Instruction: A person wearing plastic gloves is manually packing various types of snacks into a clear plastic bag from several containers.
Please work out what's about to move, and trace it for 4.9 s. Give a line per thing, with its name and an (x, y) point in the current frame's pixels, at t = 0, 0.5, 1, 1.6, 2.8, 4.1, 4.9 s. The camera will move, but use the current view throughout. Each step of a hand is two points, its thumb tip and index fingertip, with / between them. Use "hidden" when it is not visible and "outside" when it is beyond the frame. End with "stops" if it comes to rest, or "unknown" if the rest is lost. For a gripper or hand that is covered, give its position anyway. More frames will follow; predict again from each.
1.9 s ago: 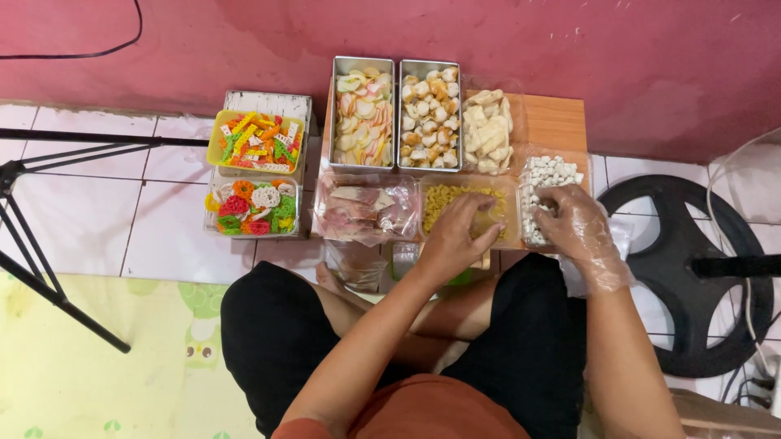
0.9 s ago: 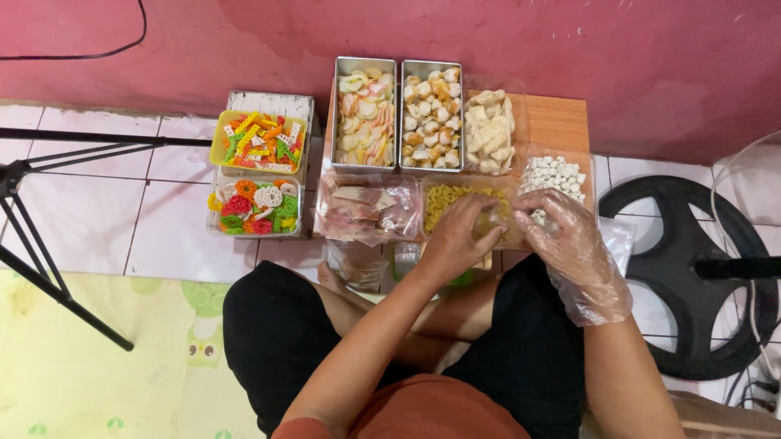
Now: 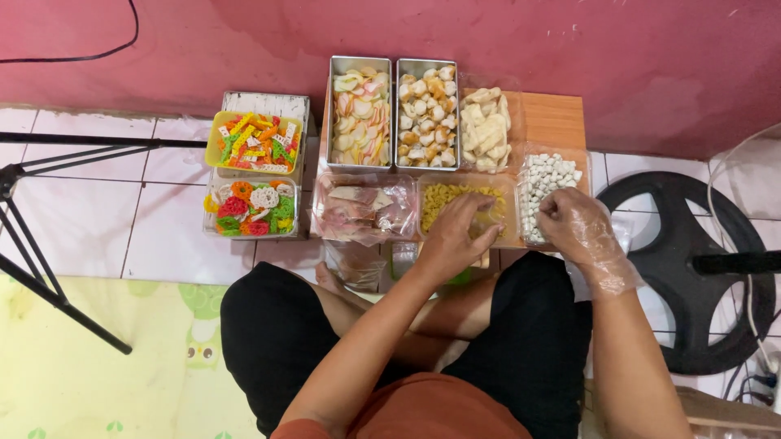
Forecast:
right hand: (537, 219)/(549, 216) (541, 218)/(545, 212) (508, 218)/(510, 213) (553, 222)/(559, 214) (518, 213)/(523, 203) (524, 207)/(528, 197) (538, 201)/(550, 193)

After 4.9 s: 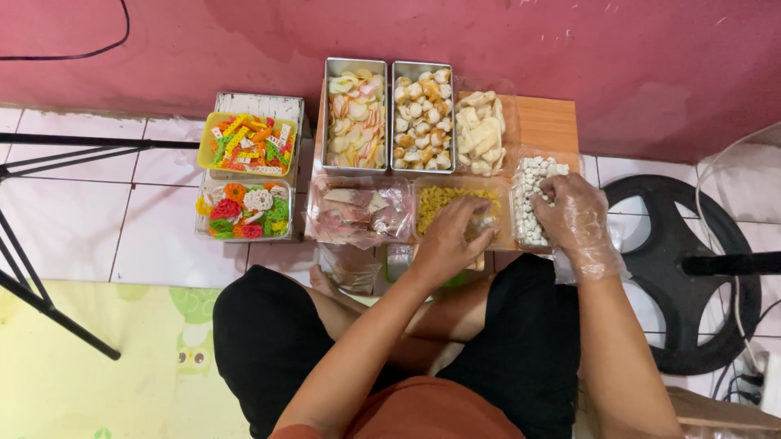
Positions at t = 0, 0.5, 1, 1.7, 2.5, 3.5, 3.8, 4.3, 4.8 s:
right hand: (533, 201)/(545, 192) (529, 201)/(541, 195) (521, 210)/(527, 200) (544, 197)/(551, 185) (523, 202)/(533, 194) (532, 206)/(541, 201) (527, 205)/(539, 201) (508, 214)/(513, 205) (553, 206)/(558, 200)

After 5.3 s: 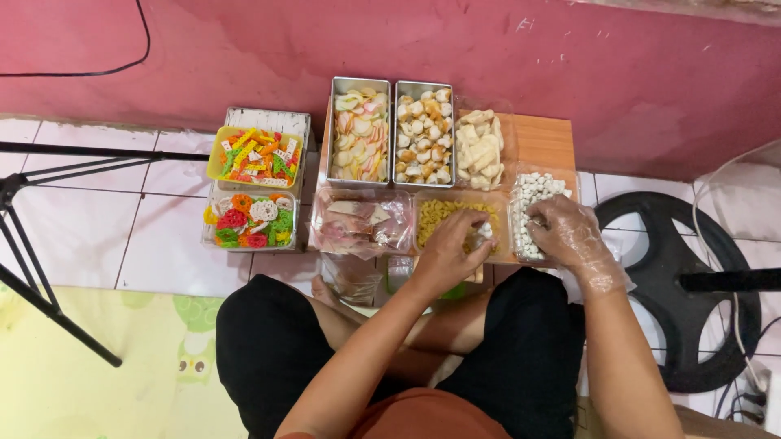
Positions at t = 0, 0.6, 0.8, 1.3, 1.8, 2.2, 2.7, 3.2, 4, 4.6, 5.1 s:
small clear plastic pouch: (481, 232) (482, 234) (483, 234) (482, 233) (495, 216) (453, 264) (436, 291) (432, 326) (436, 328) (421, 337) (416, 312)
large clear snack bag: (351, 279) (351, 279) (351, 279) (351, 279) (351, 279) (351, 279) (351, 279) (351, 279) (351, 279) (351, 279) (371, 286)
left hand: (493, 245)/(487, 217) (494, 245)/(489, 219) (494, 245)/(490, 219) (489, 246)/(488, 218) (471, 251)/(449, 213) (434, 274)/(426, 246) (430, 285)/(430, 277) (427, 317)/(424, 312) (428, 326)/(426, 319) (409, 335)/(409, 327) (354, 289)/(352, 274)
right hand: (530, 227)/(534, 218) (529, 228)/(537, 223) (526, 225)/(533, 216) (492, 243)/(497, 237) (512, 236)/(514, 234) (483, 275)/(477, 262) (450, 287)/(445, 265) (440, 321)/(435, 322) (443, 326)/(441, 324) (431, 336)/(433, 334) (434, 324)/(430, 318)

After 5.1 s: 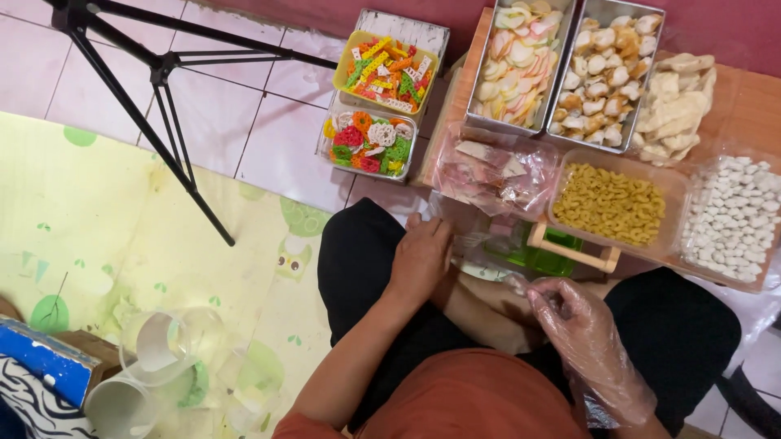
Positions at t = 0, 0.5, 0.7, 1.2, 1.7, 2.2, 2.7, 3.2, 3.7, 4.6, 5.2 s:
small clear plastic pouch: (515, 284) (468, 236) hidden hidden hidden hidden hidden hidden hidden hidden hidden
pale seasoning sachet: hidden hidden hidden hidden hidden hidden (475, 155) (473, 142) (485, 138) (476, 244) hidden
left hand: (450, 240)/(452, 224) (447, 250)/(448, 243) (446, 247)/(446, 243) (443, 248)/(445, 240) (443, 244)/(443, 242) (448, 246)/(445, 245) (452, 232)/(445, 232) (451, 231)/(447, 227) (452, 232)/(449, 227) (450, 249)/(446, 245) (456, 249)/(451, 245)
right hand: (534, 303)/(530, 294) (485, 254)/(488, 250) (468, 243)/(472, 229) (473, 258)/(474, 246) (477, 259)/(482, 255) (480, 261)/(489, 261) (497, 185)/(505, 175) (491, 149)/(500, 150) (505, 154)/(508, 134) (493, 246)/(494, 237) (480, 234)/(495, 239)

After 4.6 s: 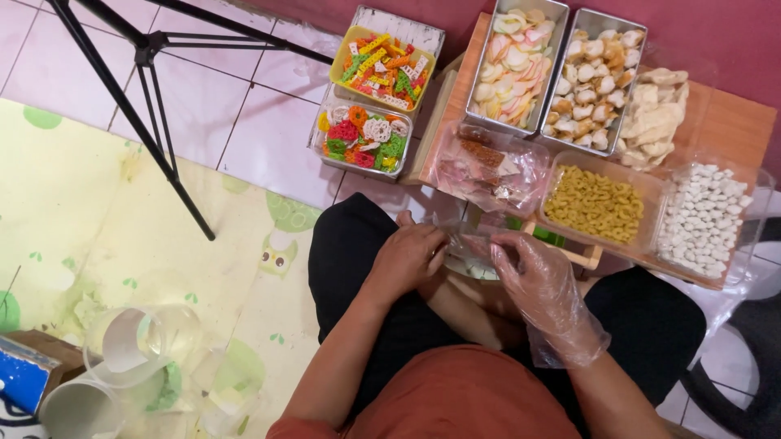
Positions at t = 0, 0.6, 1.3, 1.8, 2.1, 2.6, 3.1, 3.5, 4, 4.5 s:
large clear snack bag: (470, 256) (464, 250) (462, 251) (465, 245) (463, 245) (474, 241) (470, 240) (469, 247) (477, 247) (470, 254)
reddish-brown seasoning sachet: hidden hidden hidden hidden hidden hidden hidden (472, 143) (498, 229) (477, 236)
left hand: (444, 251)/(440, 246) (449, 250)/(444, 247) (449, 248)/(445, 244) (450, 242)/(439, 243) (447, 241)/(438, 241) (448, 234)/(441, 236) (454, 236)/(447, 235) (452, 234)/(443, 238) (449, 241)/(446, 237) (456, 242)/(444, 245)
right hand: (492, 248)/(493, 239) (475, 237)/(490, 241) (467, 254)/(488, 255) (471, 255)/(483, 255) (470, 255)/(478, 242) (482, 161)/(488, 150) (439, 143)/(451, 139) (482, 133)/(480, 128) (520, 227)/(522, 216) (480, 233)/(486, 235)

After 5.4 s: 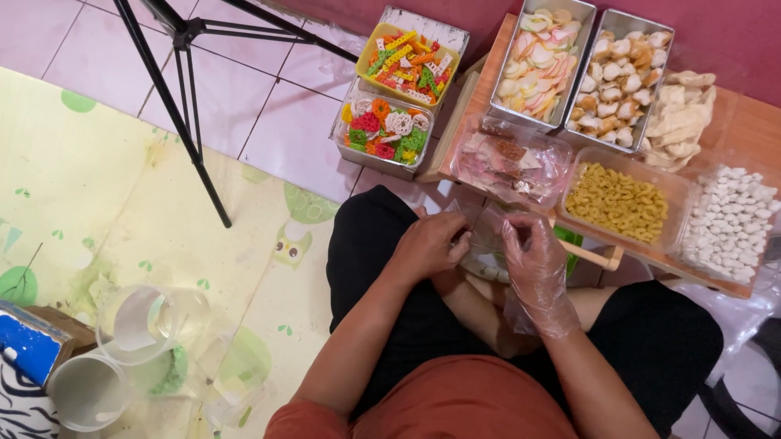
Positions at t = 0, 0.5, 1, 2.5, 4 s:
large clear snack bag: (484, 248) (481, 248) (477, 246) (482, 243) (541, 289)
left hand: (467, 234)/(456, 239) (468, 236)/(454, 240) (468, 236)/(458, 236) (459, 218)/(450, 221) (523, 243)/(522, 233)
right hand: (503, 224)/(509, 223) (493, 224)/(499, 228) (482, 252)/(488, 242) (511, 267)/(505, 251) (643, 273)/(649, 240)

